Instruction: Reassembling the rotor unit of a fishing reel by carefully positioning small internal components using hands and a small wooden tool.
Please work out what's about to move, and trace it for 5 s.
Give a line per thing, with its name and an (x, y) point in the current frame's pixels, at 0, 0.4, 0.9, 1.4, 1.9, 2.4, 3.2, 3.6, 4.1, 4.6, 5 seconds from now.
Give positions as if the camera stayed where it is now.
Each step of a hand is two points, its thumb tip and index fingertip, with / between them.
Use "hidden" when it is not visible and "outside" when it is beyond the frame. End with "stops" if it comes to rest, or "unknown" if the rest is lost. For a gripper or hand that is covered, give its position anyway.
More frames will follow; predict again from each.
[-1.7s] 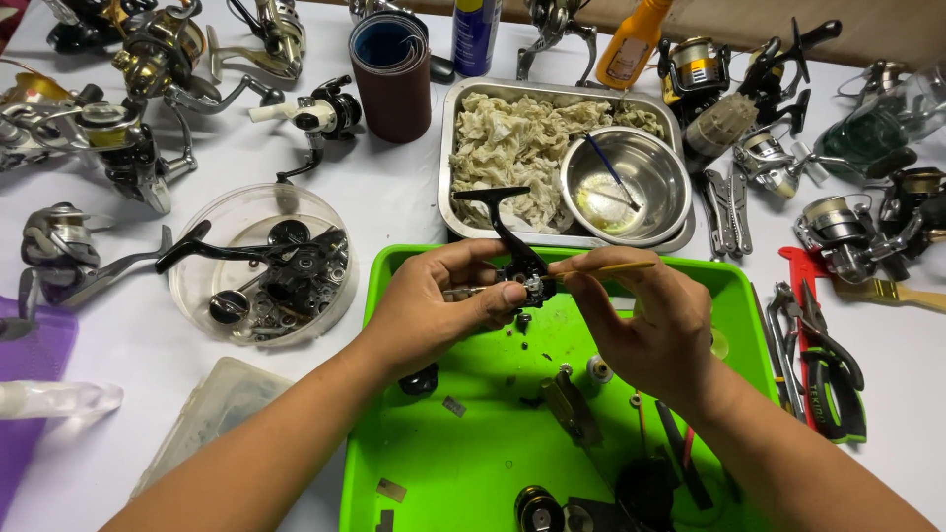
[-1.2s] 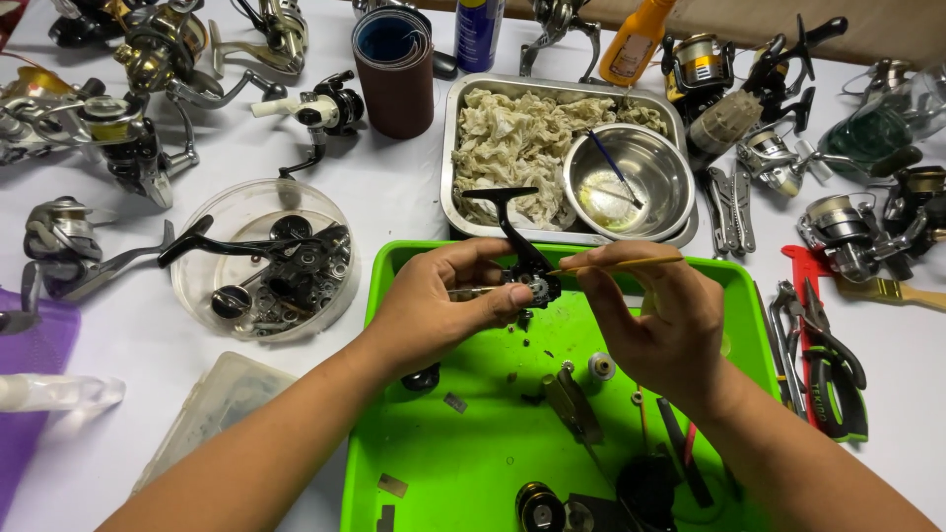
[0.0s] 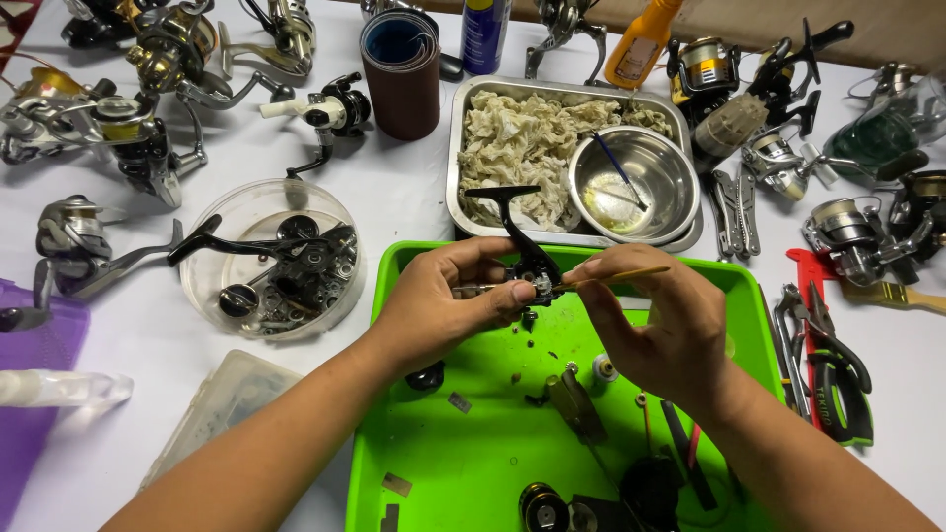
thin wooden tool: (612, 278) (601, 279) (603, 272) (602, 275) (593, 283) (595, 279) (599, 272) (602, 268) (601, 278) (596, 274) (621, 258)
right hand: (586, 281)/(592, 277) (570, 287)/(581, 275) (573, 282)/(581, 272) (569, 284)/(582, 276) (564, 291)/(571, 282) (567, 287)/(576, 279) (573, 281)/(578, 271) (575, 277)/(581, 265) (572, 285)/(578, 277) (569, 284)/(576, 276) (596, 269)/(604, 259)

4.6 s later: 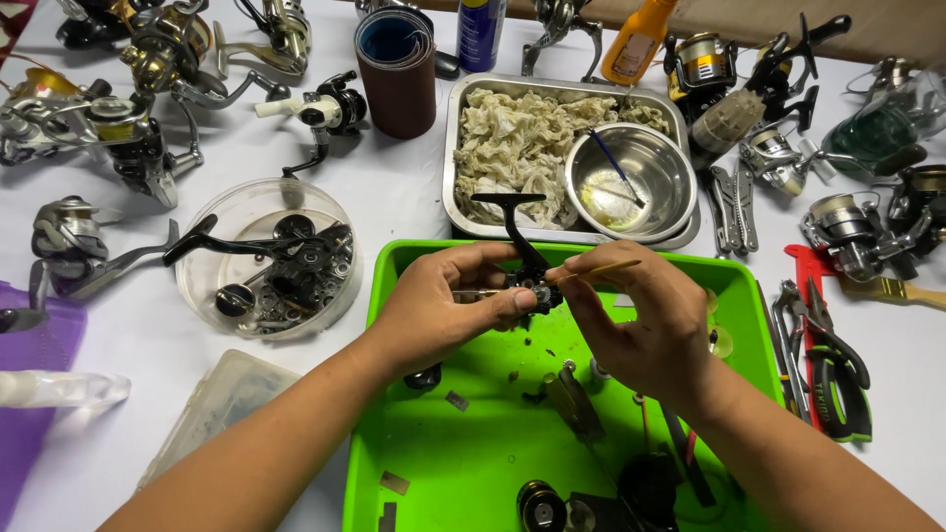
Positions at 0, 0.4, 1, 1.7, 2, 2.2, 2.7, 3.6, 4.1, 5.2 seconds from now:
thin wooden tool: (591, 270) (617, 254) (600, 266) (602, 263) (609, 260) (601, 268) (598, 277) (600, 266) (604, 271) (601, 263)
right hand: (565, 281)/(571, 273) (592, 266)/(599, 255) (576, 280)/(578, 266) (575, 271)/(581, 260) (582, 268)/(588, 260) (576, 281)/(580, 269) (569, 284)/(578, 277) (576, 276)/(582, 265) (577, 278)/(583, 270) (573, 270)/(579, 258)

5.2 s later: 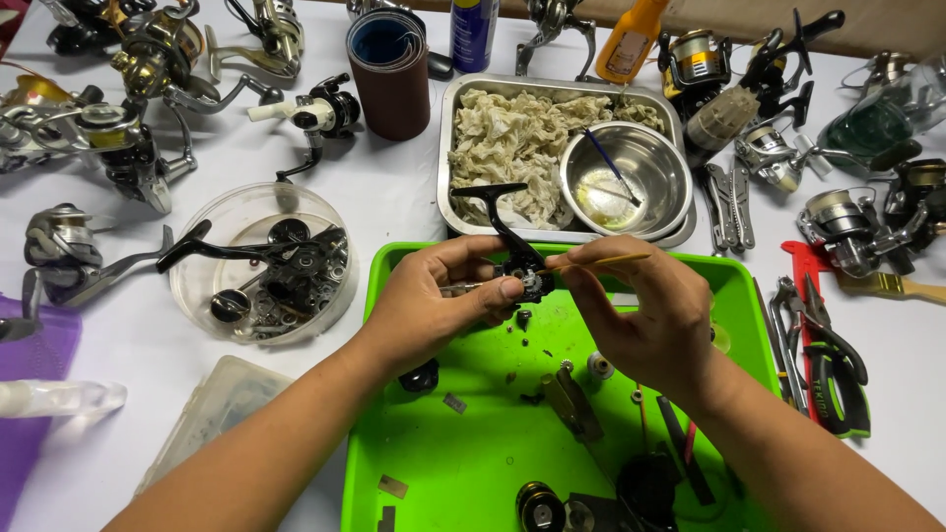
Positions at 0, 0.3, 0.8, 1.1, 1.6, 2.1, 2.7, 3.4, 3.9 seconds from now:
thin wooden tool: (596, 263) (593, 264) (583, 282) (586, 276) (588, 275) (598, 260) (598, 264) (583, 273) (595, 266)
right hand: (568, 270)/(573, 259) (568, 273)/(572, 264) (557, 284)/(565, 282) (559, 282)/(570, 278) (564, 282)/(568, 274) (572, 269)/(575, 256) (572, 274)/(574, 260) (553, 281)/(564, 273) (563, 274)/(571, 261)

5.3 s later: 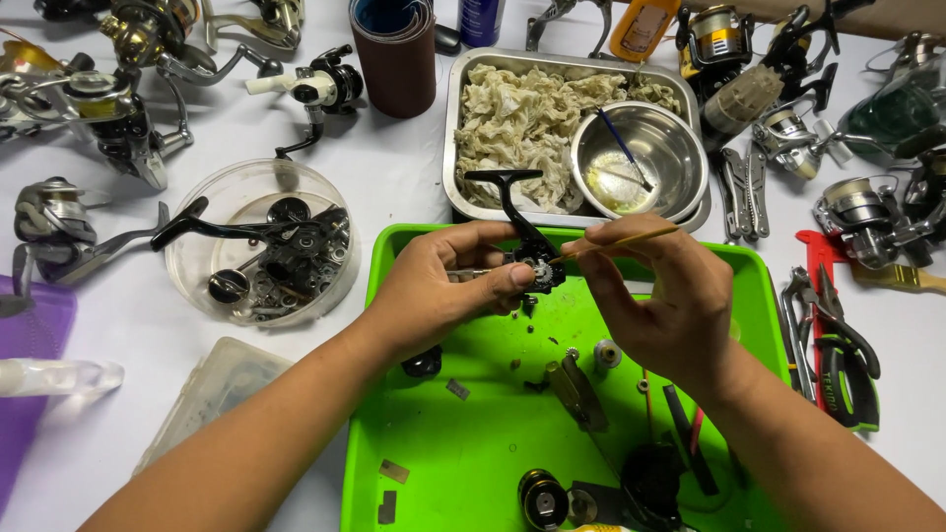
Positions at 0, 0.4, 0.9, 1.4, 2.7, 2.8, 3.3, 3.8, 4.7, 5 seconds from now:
thin wooden tool: (616, 244) (613, 245) (617, 246) (611, 249) (606, 256) (601, 260) (604, 250) (602, 250) (613, 244) (613, 241)
right hand: (588, 254)/(594, 239) (584, 255)/(589, 242) (589, 255)/(596, 243) (583, 256)/(589, 249) (572, 265)/(580, 252) (566, 269)/(576, 258) (571, 263)/(581, 245) (570, 265)/(579, 251) (586, 256)/(591, 240) (585, 253)/(589, 238)

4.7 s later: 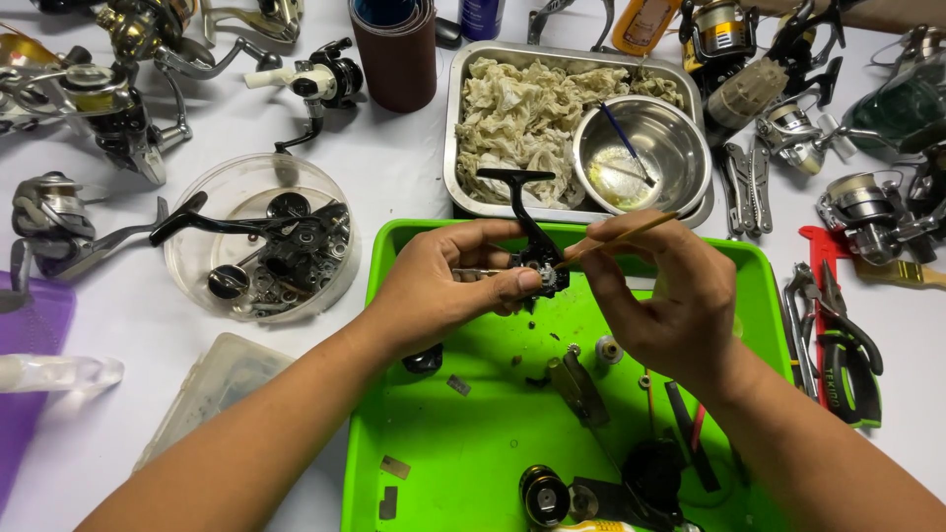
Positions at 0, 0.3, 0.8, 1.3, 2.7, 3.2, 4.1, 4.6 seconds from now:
right hand: (589, 252)/(595, 235) (588, 249)/(593, 233) (585, 252)/(592, 238) (579, 263)/(584, 247) (578, 266)/(583, 245) (576, 257)/(583, 242) (572, 266)/(578, 252) (575, 258)/(580, 240)

